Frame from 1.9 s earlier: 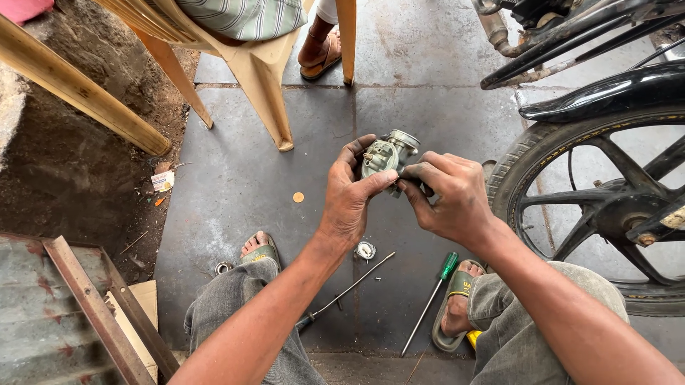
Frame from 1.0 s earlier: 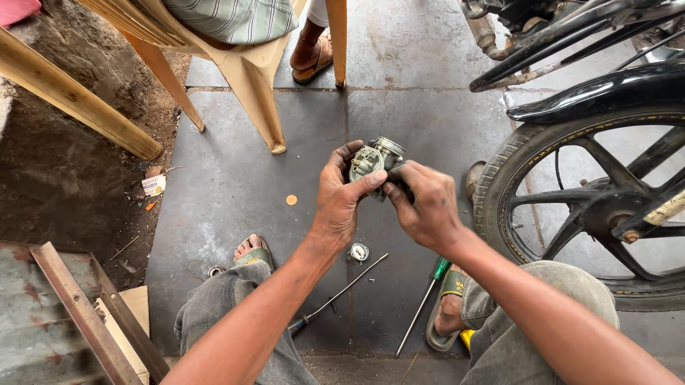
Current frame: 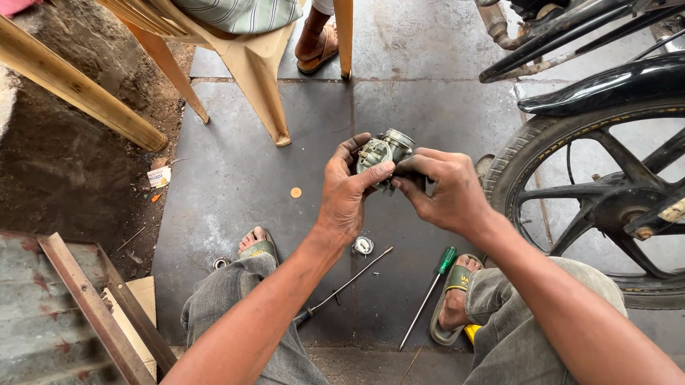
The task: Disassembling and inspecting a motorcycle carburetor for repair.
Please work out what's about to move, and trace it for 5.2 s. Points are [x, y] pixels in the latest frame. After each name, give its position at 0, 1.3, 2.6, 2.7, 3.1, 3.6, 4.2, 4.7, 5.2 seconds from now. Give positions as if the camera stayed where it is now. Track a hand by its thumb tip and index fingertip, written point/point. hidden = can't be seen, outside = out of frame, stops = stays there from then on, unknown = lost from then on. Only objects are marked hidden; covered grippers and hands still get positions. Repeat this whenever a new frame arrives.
metal carburetor body: [382, 156] [383, 154] [383, 150] [381, 151] [383, 152] [391, 156] [401, 163] [404, 204] [384, 204]
left hand: [389, 164]/[371, 135] [390, 163]/[370, 135] [391, 159]/[368, 132] [391, 159]/[367, 132] [390, 159]/[369, 132] [403, 166]/[379, 138] [399, 170]/[392, 150] [391, 156]/[417, 178] [374, 166]/[373, 203]
right hand: [397, 179]/[400, 168] [397, 181]/[399, 170] [396, 174]/[398, 165] [394, 172]/[395, 166] [397, 178]/[396, 167] [412, 171]/[408, 178] [397, 190]/[409, 138] [426, 216]/[414, 156] [409, 238]/[411, 232]

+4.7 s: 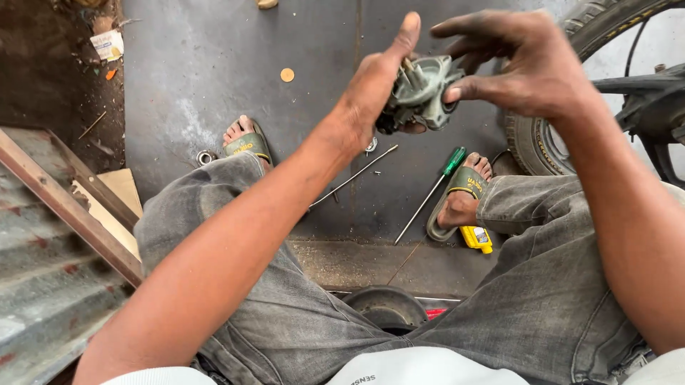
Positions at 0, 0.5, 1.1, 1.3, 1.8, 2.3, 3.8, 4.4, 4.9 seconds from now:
metal carburetor body: [422, 92] [394, 96] [386, 83] [385, 77] [390, 62] [402, 52] [423, 56] [421, 21] [434, 3]
small adjustment screw with spring: hidden hidden hidden hidden hidden hidden [466, 50] [464, 25] [468, 12]
left hand: [414, 21]/[439, 60] [385, 45]/[380, 96] [374, 41]/[376, 88] [374, 39]/[376, 83] [376, 20]/[380, 66] outside/[397, 39] [397, 3]/[431, 39] outside/[416, 10] [432, 39]/outside
right hand: [447, 106]/[438, 27] [412, 145]/[414, 138] [382, 153]/[394, 144] [378, 147]/[390, 132] [391, 146]/[398, 121] [458, 56]/[447, 46] [466, 57]/[475, 37] [466, 28]/[477, 15] [474, 20]/[481, 2]

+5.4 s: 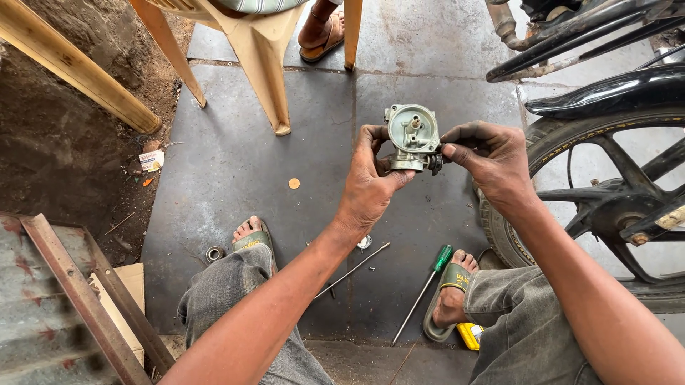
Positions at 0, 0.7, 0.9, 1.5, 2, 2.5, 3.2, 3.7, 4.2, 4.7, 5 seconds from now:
metal carburetor body: [413, 137] [423, 139] [428, 139] [451, 148] [407, 141] [397, 145] [401, 148] [403, 146] [408, 148] stops
left hand: [414, 170]/[395, 137] [408, 170]/[403, 135] [416, 168]/[399, 120] [440, 176]/[417, 98] [405, 156]/[395, 107] [393, 135]/[397, 111] [400, 143]/[407, 108] [407, 147]/[408, 106] [416, 152]/[412, 109] stops
right hand: [445, 152]/[445, 139] [448, 142]/[444, 149] [451, 139]/[443, 151] [454, 145]/[447, 144] [429, 153]/[427, 159] [414, 175]/[431, 129] [420, 195]/[449, 132] [424, 189]/[439, 122] [425, 189]/[435, 123] [424, 192]/[433, 130] [425, 189]/[431, 127]

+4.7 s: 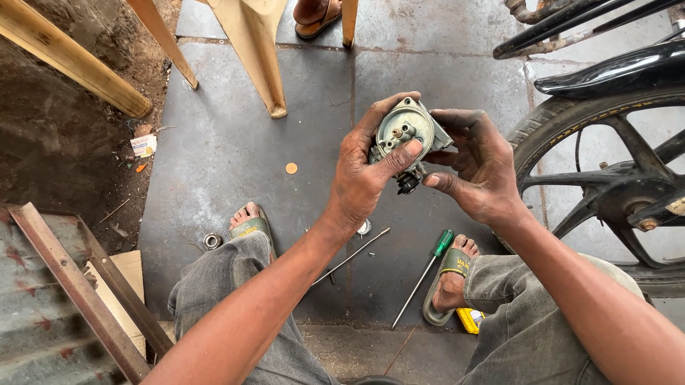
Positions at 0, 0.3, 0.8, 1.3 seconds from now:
right hand: [426, 184]/[437, 116] [428, 180]/[435, 113] [420, 166]/[434, 155] [431, 160]/[431, 157]

